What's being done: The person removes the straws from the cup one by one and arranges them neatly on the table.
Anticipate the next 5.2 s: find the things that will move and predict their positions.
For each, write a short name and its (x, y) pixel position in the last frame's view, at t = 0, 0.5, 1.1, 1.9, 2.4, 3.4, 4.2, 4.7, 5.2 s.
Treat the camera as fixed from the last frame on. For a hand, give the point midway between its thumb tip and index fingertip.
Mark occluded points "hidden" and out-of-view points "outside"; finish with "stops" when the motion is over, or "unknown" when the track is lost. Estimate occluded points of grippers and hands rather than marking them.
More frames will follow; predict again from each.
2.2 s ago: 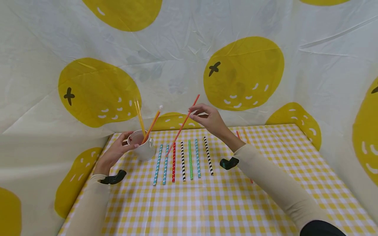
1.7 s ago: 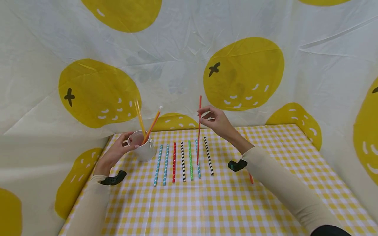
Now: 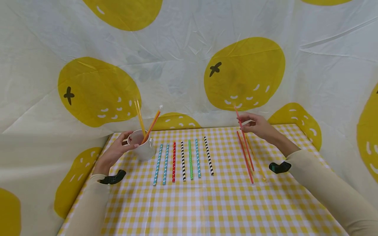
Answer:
red plastic straw: (245, 138) (253, 144) (263, 151) (262, 155) (264, 155) (263, 152) stops
right hand: (244, 123) (252, 128) (259, 136) (259, 142) (262, 143) (236, 123) (208, 119) (195, 117) (178, 122)

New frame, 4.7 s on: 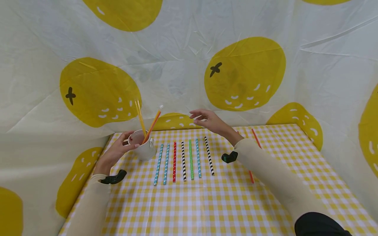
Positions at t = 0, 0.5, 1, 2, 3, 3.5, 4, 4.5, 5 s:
red plastic straw: (152, 127) (152, 127) (152, 127) (155, 125) (164, 119) (177, 120) (197, 128) (216, 131) (227, 132)
right hand: (195, 117) (178, 122) (164, 127) (165, 125) (180, 113) (193, 111) (207, 114) (219, 119) (227, 120)

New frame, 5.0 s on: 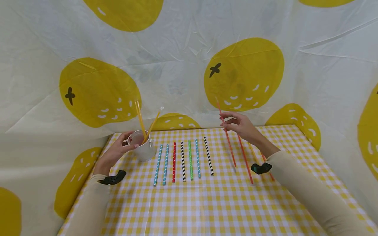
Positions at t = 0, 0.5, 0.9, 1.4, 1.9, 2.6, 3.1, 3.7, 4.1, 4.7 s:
red plastic straw: (226, 132) (240, 134) (252, 135) (263, 141) (269, 148) (269, 153) stops
right hand: (226, 121) (240, 119) (252, 120) (262, 126) (265, 133) (267, 141) (266, 143) (267, 143) (268, 143) (267, 138)

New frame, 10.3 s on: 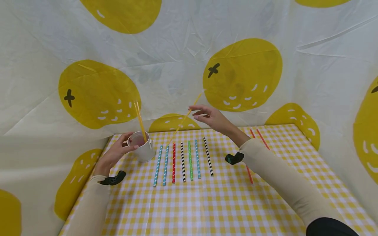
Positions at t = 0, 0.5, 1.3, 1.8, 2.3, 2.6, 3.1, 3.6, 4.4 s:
yellow straw with clear wrapper tip: (185, 118) (210, 123) (236, 128) (248, 131) (258, 133) (263, 135) (273, 139) (276, 141) (280, 150)
right hand: (196, 113) (212, 114) (237, 117) (248, 120) (257, 123) (262, 124) (270, 126) (275, 134) (277, 144)

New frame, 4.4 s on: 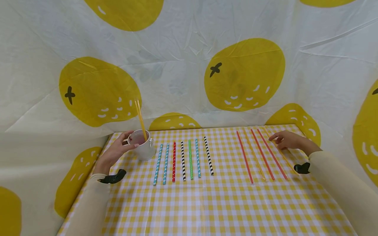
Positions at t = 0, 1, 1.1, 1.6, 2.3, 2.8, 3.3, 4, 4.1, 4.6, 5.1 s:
right hand: (278, 144) (279, 145) (278, 145) (279, 146) (278, 144) (267, 133) (247, 128) (225, 122) (221, 122) (204, 119) (189, 119)

